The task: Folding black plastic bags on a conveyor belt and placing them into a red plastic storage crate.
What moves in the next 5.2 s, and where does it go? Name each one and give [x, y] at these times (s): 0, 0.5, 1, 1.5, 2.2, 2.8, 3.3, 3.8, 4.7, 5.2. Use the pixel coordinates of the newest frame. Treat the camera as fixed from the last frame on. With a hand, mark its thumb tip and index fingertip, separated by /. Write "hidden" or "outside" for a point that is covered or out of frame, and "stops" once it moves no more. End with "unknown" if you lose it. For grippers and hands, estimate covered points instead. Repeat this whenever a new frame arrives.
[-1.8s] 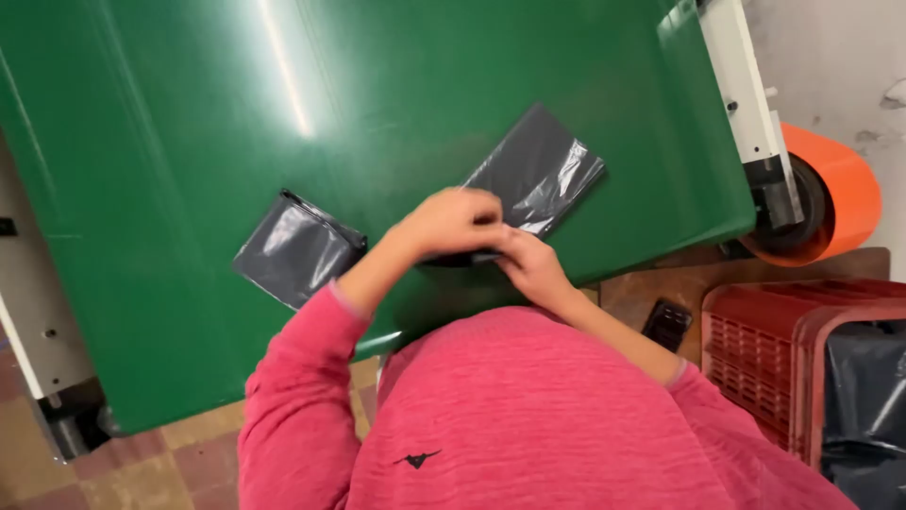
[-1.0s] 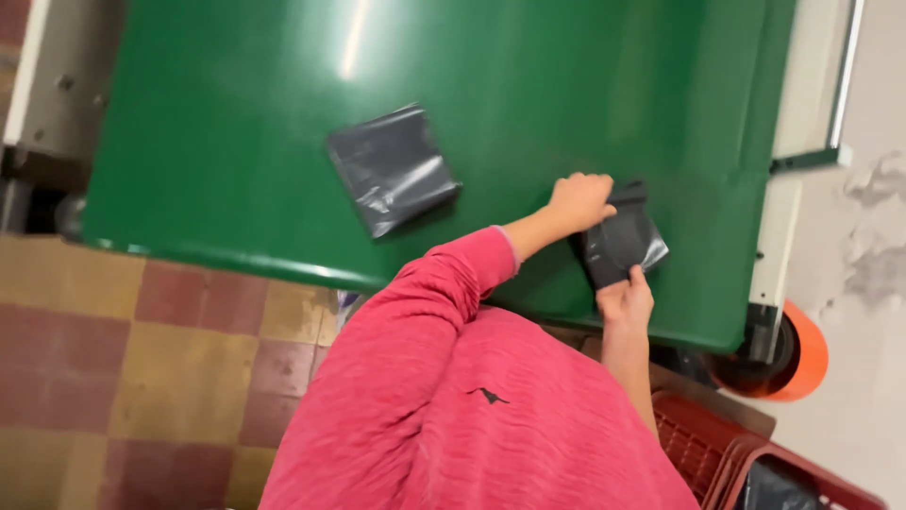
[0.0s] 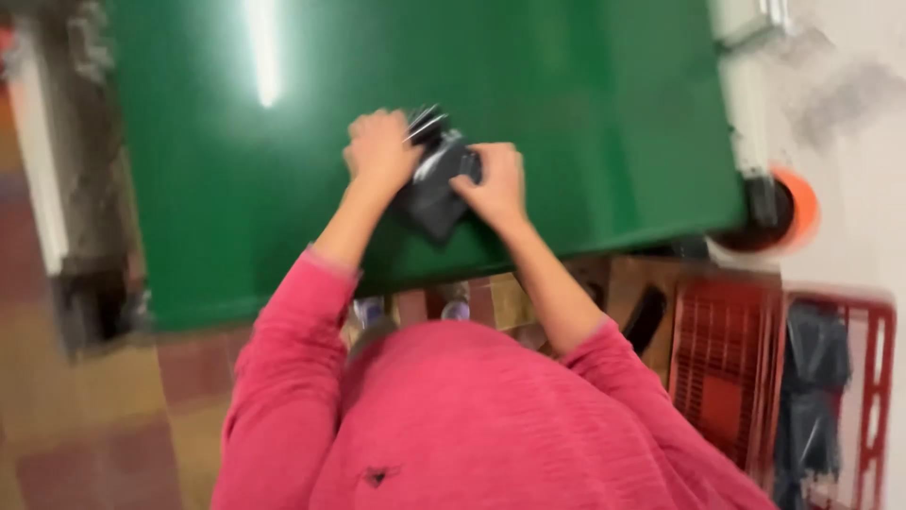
black plastic bag: [428, 142] [603, 242] hidden hidden hidden hidden hidden hidden hidden hidden
black plastic bag: [440, 184] [558, 270] [769, 270] [833, 258] hidden hidden hidden hidden hidden hidden
black plastic bag: hidden hidden hidden outside outside [106, 281] [84, 273] [36, 230] [124, 155] [82, 172]
left hand: [420, 146]/[400, 128] [550, 254]/[555, 231] [539, 296]/[542, 279] [525, 308]/[527, 291] [208, 311]/[172, 285] [143, 312]/[143, 307] [144, 347]/[127, 325] [134, 372]/[94, 325] [4, 90]/outside outside/[26, 144]
right hand: [457, 181]/[473, 148] [592, 265]/[607, 244] [779, 294]/[798, 303] [743, 218]/[778, 206] [421, 313]/[431, 278] [264, 331]/[258, 277] [257, 319]/[240, 291] [238, 309]/[223, 301] [184, 69]/[181, 43] [205, 170]/[180, 154]

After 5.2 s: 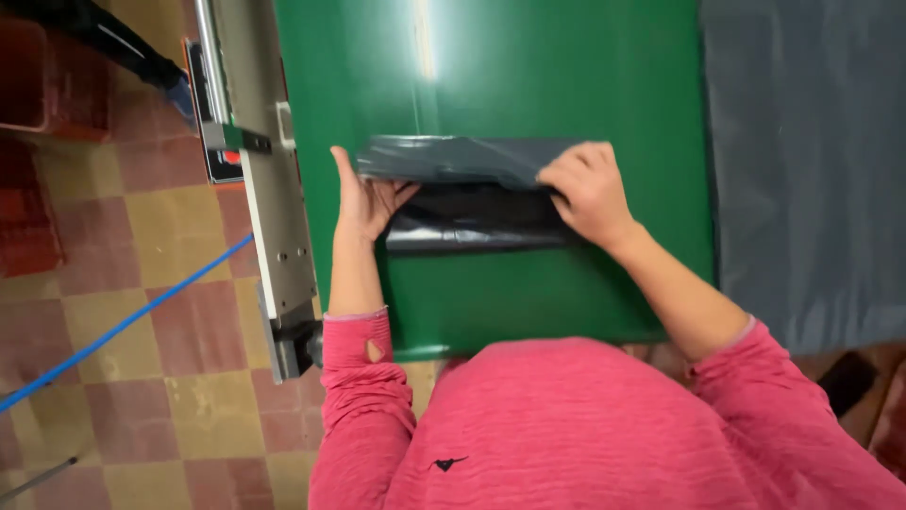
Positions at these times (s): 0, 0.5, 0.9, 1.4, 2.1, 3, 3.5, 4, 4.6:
black plastic bag: [474, 191] [492, 217] [554, 230] [522, 246] [490, 244] stops
black plastic bag: [807, 170] [807, 170] [807, 170] [807, 170] [711, 155] [710, 150] [719, 163] [763, 199] [829, 212]
left hand: [333, 151]/[402, 154] [424, 269]/[419, 266] [514, 220]/[507, 250] [531, 273]/[507, 246] [780, 337]/[776, 320] [717, 106]/[728, 113] [733, 254]/[738, 207] [834, 192]/[788, 226] [803, 272]/[786, 261]
right hand: [554, 192]/[546, 180] [502, 287]/[490, 246] [550, 296]/[547, 291] [637, 375]/[651, 337] outside [883, 60]/[902, 31] [885, 236]/[886, 211] [803, 280]/[800, 267] [837, 291]/[868, 261]

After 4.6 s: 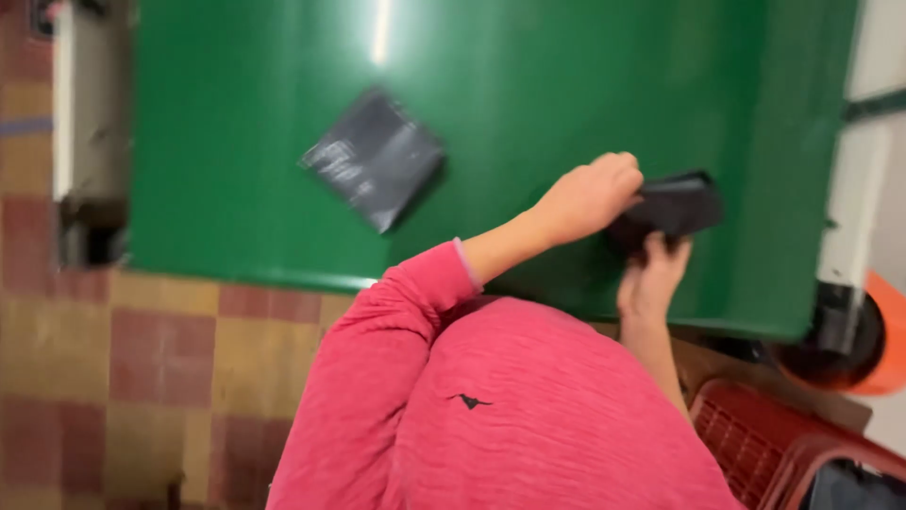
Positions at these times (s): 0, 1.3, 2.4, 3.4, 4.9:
black plastic bag: [375, 159] [565, 254] hidden hidden hidden
black plastic bag: [668, 210] [600, 332] hidden hidden hidden
black plastic bag: hidden hidden [227, 10] [294, 219] [267, 48]
left hand: [628, 192]/[617, 182] [567, 287]/[582, 263] [434, 292]/[436, 264] [290, 308]/[283, 258] [178, 174]/[181, 148]
right hand: [652, 228]/[678, 209] [600, 326]/[626, 311] [622, 373]/[648, 368] [361, 321]/[372, 297] [441, 176]/[417, 180]

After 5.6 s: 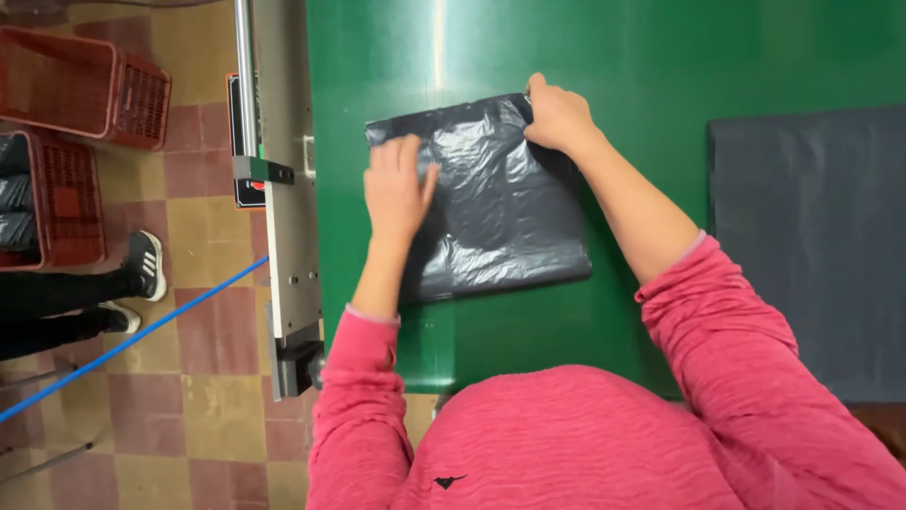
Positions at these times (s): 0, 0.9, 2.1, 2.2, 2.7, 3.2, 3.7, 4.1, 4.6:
black plastic bag: [484, 195] [498, 226] [555, 256] stops
black plastic bag: [814, 241] [814, 241] [787, 278] [780, 242] [902, 247] outside [885, 179] outside outside
left hand: [434, 171]/[416, 138] [432, 301]/[427, 292] [695, 406]/[722, 360] [742, 399]/[775, 351] [877, 314]/[869, 264] [833, 158]/[818, 151] [831, 122]/[805, 116] [884, 157]/[878, 156] outside
right hand: [533, 129]/[536, 95] [486, 316]/[468, 287] [740, 367]/[694, 335] [773, 366]/[740, 325] outside outside outside outside outside

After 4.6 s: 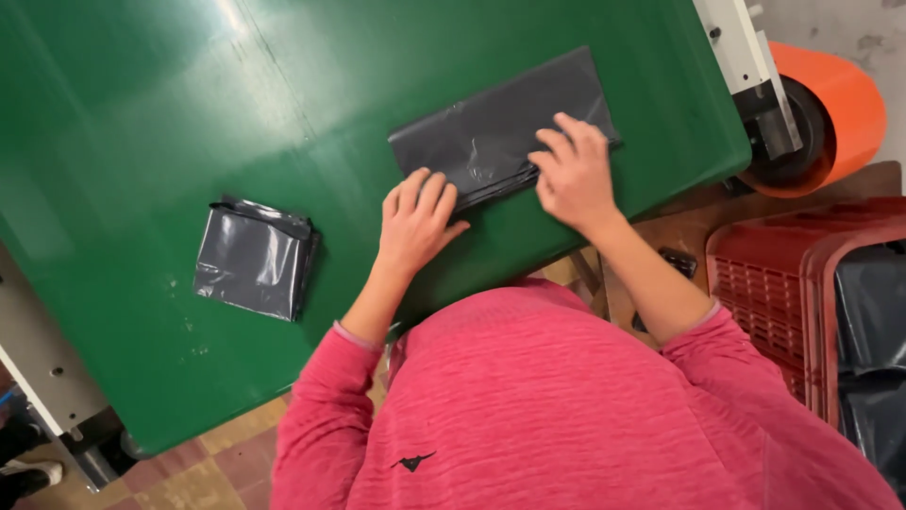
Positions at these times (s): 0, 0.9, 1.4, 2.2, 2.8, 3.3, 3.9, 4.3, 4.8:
black plastic bag: [256, 258] [256, 258] [273, 277] [302, 311] hidden hidden hidden hidden hidden
black plastic bag: [498, 130] [518, 198] [191, 373] [299, 399] outside hidden hidden hidden hidden
black plastic bag: hidden hidden hidden hidden hidden [29, 404] [142, 364] [117, 314] [103, 274]
left hand: [463, 217]/[444, 181] [480, 171]/[474, 160] [183, 354]/[144, 348] [295, 373]/[284, 364] [359, 385]/[355, 373] [317, 419]/[296, 405] [202, 421]/[150, 403] [152, 407]/[134, 390] [28, 389]/[15, 388]
right hand: [544, 172]/[534, 155] [546, 207]/[536, 188] [265, 351]/[268, 323] [334, 364]/[335, 330] outside [644, 449]/[656, 435] [284, 363]/[303, 355] [243, 354]/[247, 325] [257, 282]/[243, 295]

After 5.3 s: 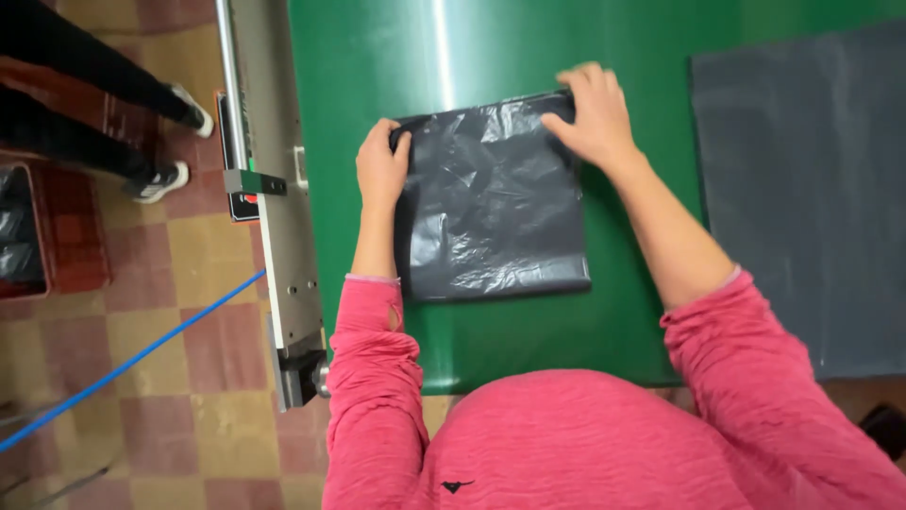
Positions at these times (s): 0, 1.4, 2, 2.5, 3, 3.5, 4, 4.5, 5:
black plastic bag: [491, 198] [545, 251] [539, 238] stops
black plastic bag: [807, 198] [807, 198] [807, 198] [761, 202] [822, 126] [811, 118] [817, 113] [857, 140] [858, 145]
left hand: [406, 131]/[394, 127] [498, 341]/[498, 327] [529, 255]/[498, 239] [754, 404]/[810, 403] [886, 206]/[880, 198] [802, 50]/[778, 54] [820, 96]/[831, 98] [894, 207]/[877, 153] outside/[873, 223]
right hand: [547, 116]/[561, 82] [513, 346]/[503, 323] [606, 329]/[588, 316] [839, 374]/[806, 344] outside outside outside outside [889, 246]/[905, 218]

